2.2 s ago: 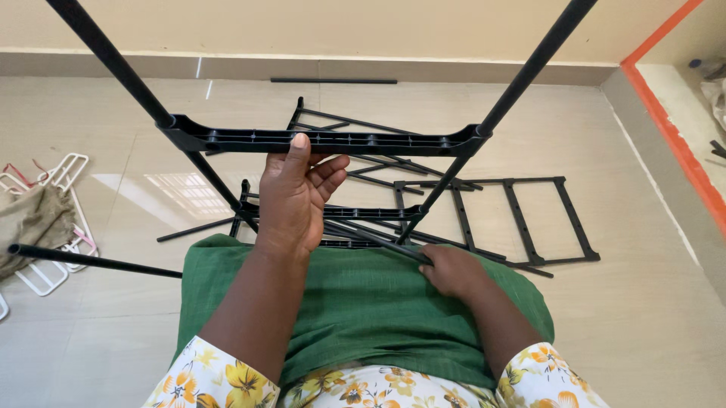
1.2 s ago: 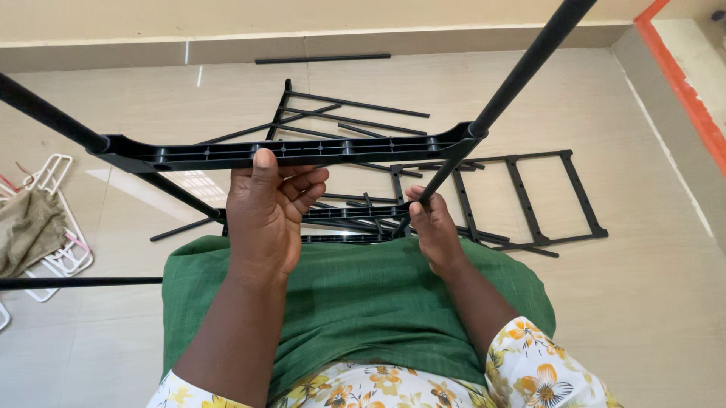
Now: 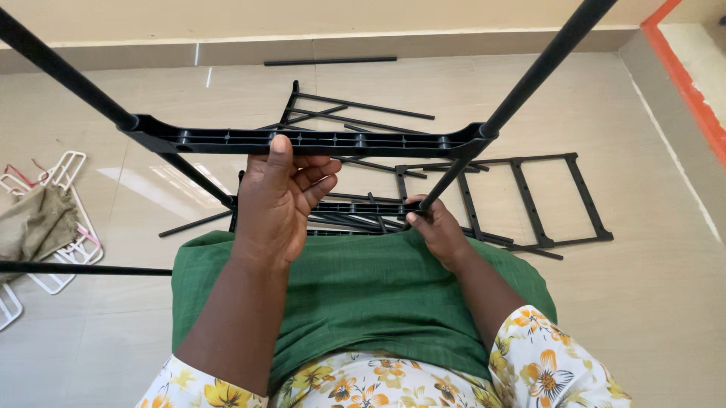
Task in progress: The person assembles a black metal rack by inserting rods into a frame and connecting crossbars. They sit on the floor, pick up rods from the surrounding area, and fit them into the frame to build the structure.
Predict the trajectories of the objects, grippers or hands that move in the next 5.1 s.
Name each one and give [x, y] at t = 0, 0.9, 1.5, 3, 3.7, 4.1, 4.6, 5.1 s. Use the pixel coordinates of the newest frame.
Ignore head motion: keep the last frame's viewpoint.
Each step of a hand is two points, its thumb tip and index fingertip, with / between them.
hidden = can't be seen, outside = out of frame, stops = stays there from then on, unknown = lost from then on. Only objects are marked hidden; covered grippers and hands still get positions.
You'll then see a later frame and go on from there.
black ladder-shaped rack frame: [315, 170] [433, 70] [418, 81] [286, 159] [301, 173] [293, 181] stops
short black tube: [547, 66] hidden hidden [593, 65] [606, 126] [611, 133] [639, 153] [648, 134]
short black tube: [62, 70] hidden hidden outside [82, 21] [60, 27] [38, 36] [33, 36]
left hand: [278, 137]/[300, 146] [332, 232]/[321, 230] [326, 214]/[295, 215] [320, 127]/[317, 115] [343, 146]/[341, 138] [348, 159]/[343, 148] [390, 183]/[368, 166] [388, 178]/[367, 168]
right hand: [410, 218]/[410, 202] [514, 130]/[526, 118] [564, 140]/[558, 137] [413, 218]/[418, 175] [551, 172]/[531, 158] [615, 164]/[587, 122] [706, 179]/[585, 190] outside/[584, 177]

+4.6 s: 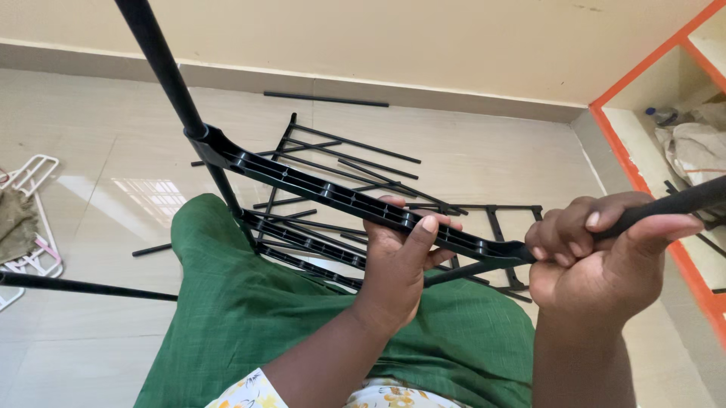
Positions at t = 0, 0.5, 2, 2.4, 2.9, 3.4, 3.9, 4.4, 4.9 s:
black ladder-shaped rack frame: [346, 215] [348, 213] [369, 232] [367, 233] [355, 229] [360, 236] [361, 237] [357, 231] [352, 226]
short black tube: [641, 215] [643, 202] [684, 240] [685, 237] [667, 215] [670, 218] [690, 221] [638, 211] hidden
short black tube: [162, 62] [159, 62] [165, 56] [166, 81] [155, 86] [150, 76] [154, 81] [162, 92] [161, 90]
left hand: [429, 220]/[405, 204] [427, 216]/[403, 205] [427, 240]/[406, 225] [432, 239]/[410, 226] [421, 239]/[400, 226] [424, 242]/[402, 230] [425, 241]/[403, 229] [418, 238]/[397, 224] [417, 239]/[396, 222]
right hand: [693, 238]/[595, 240] [704, 228]/[594, 230] [657, 210]/[598, 279] [660, 266]/[603, 251] [674, 249]/[586, 254] [652, 245]/[584, 269] [662, 250]/[591, 242] [650, 216]/[620, 217] [446, 253]/[447, 244]

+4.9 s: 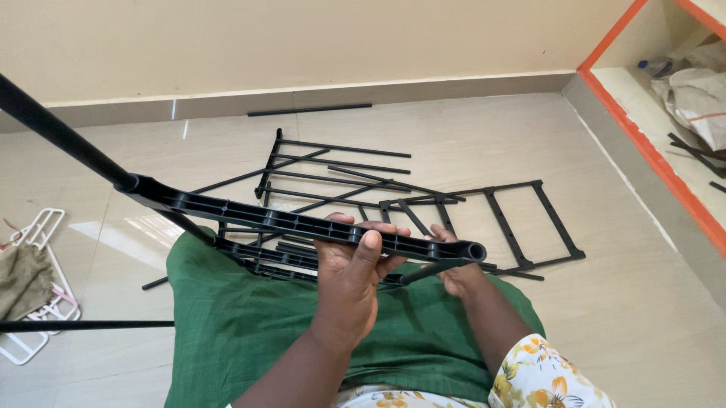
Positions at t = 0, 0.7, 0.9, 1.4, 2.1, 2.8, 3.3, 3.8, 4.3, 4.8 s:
black ladder-shaped rack frame: [304, 233] [308, 229] [306, 228] [323, 228] [311, 248] [305, 258] [321, 244] [329, 237] [312, 266] [318, 245]
short black tube: [59, 134] [64, 94] [79, 98] [159, 104] [174, 104] [98, 152] [111, 143] [107, 123] [91, 138] [106, 137]
left hand: [371, 236]/[351, 221] [364, 224]/[381, 215] [350, 219]/[391, 227] [201, 209]/[185, 176] [213, 226]/[213, 210] [242, 234]/[231, 226] [241, 234]/[219, 219] [239, 227]/[219, 218] [242, 236]/[230, 227] [238, 239]/[213, 227]
right hand: [432, 238]/[433, 228] [395, 249]/[387, 219] [386, 234]/[375, 202] [407, 206]/[401, 176] [183, 192]/[178, 148] [94, 106]/[120, 214] [120, 191]/[122, 220] [113, 201]/[112, 190] [88, 154]/[132, 242] [127, 199]/[126, 238]

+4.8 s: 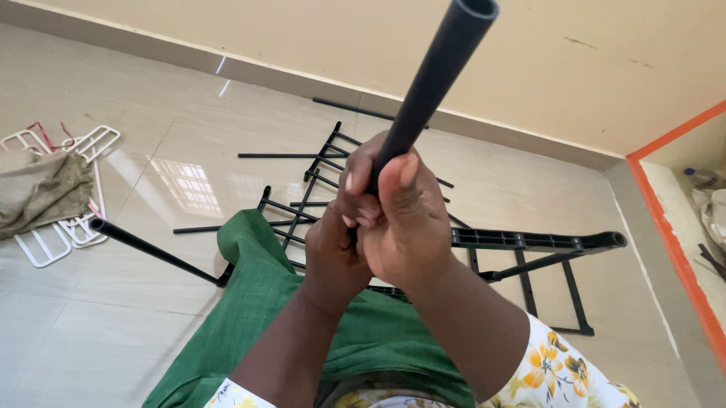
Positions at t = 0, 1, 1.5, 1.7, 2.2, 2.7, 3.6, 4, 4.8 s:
black ladder-shaped rack frame: [459, 252] [437, 276] [433, 263] [437, 264] [429, 256] [462, 234] [430, 202] [422, 184] [372, 168]
short black tube: [417, 111] [402, 91] [442, 181] [438, 196] hidden hidden hidden hidden hidden
left hand: [383, 222]/[366, 204] [373, 232]/[359, 223] [374, 217]/[352, 204] [375, 215]/[351, 201] [365, 222]/[340, 191] [360, 238]/[344, 217] [349, 223]/[349, 225] [343, 182]/[344, 187] [321, 193]/[302, 181]
right hand: [418, 164]/[364, 192] [421, 120]/[379, 190] [455, 198]/[456, 174] [462, 208]/[470, 187] [445, 260]/[456, 229] [521, 215]/[540, 202] [464, 232]/[484, 203] [468, 253]/[507, 250] [451, 273]/[453, 293]

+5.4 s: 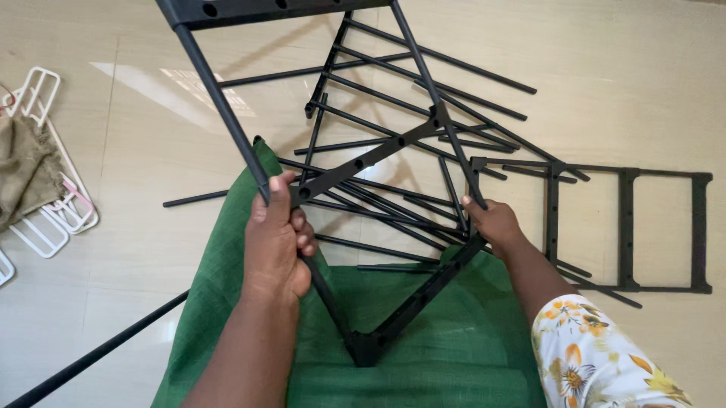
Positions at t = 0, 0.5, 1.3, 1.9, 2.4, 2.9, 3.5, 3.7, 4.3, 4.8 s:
black ladder-shaped rack frame: [335, 91] [298, 102] [300, 117] [295, 119] [295, 126] [280, 101] [307, 68] [354, 66] [281, 99] [324, 104]
bundle of long black rods: [448, 232] [448, 232] [448, 232] [441, 226] [438, 240] [425, 211] outside outside outside [673, 323]
left hand: [279, 178]/[290, 178] [244, 163]/[254, 172] [240, 166]/[247, 179] [234, 176]/[242, 189] [243, 179]/[251, 187] [210, 179]/[223, 180] [194, 194]/[231, 163] [238, 210]/[270, 174] [273, 210]/[296, 208] [308, 208]/[328, 208]
right hand: [468, 196]/[473, 218] [439, 261]/[437, 251] [428, 237]/[431, 213] [415, 244]/[434, 201] [422, 250]/[421, 235] [432, 231]/[438, 219] outside outside outside [621, 276]/[683, 264]

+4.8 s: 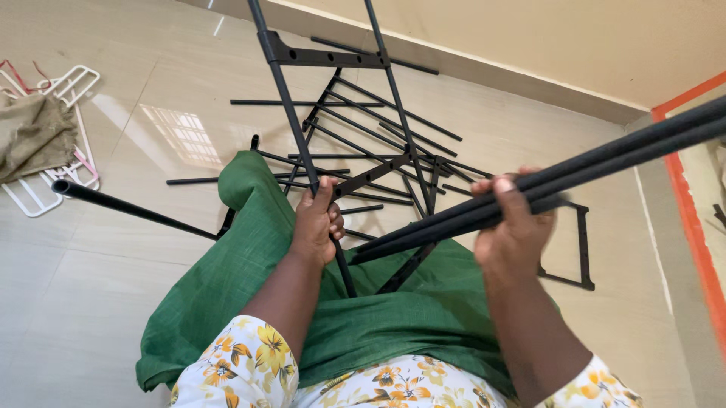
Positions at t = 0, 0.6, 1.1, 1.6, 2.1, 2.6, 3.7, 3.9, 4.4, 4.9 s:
black ladder-shaped rack frame: [346, 113] [358, 109] [357, 115] [416, 108] [418, 112] [421, 112] [424, 117] [422, 117] [420, 114] [417, 111]
bundle of long black rods: [522, 195] [431, 206] [369, 258] [371, 265] [376, 258] [366, 262] [376, 253] [368, 256] [365, 293] [365, 293]
long black rod: hidden hidden hidden hidden hidden hidden [400, 260] [405, 260] [496, 201] [363, 151]
left hand: [323, 178]/[333, 187] [341, 180]/[346, 189] [352, 187]/[354, 199] [347, 179]/[355, 191] [352, 178]/[360, 191] [352, 177]/[362, 191] [353, 178]/[363, 192] [352, 178]/[361, 192] [357, 182]/[363, 197] [372, 197]/[364, 194]
right hand: [501, 185]/[524, 174] [398, 220]/[400, 209] [359, 273]/[359, 250] [363, 284]/[363, 250] [400, 298]/[417, 252] [367, 291]/[365, 258] [374, 268]/[373, 230] [379, 263]/[376, 237] [515, 180]/[535, 161] [350, 137]/[358, 107]

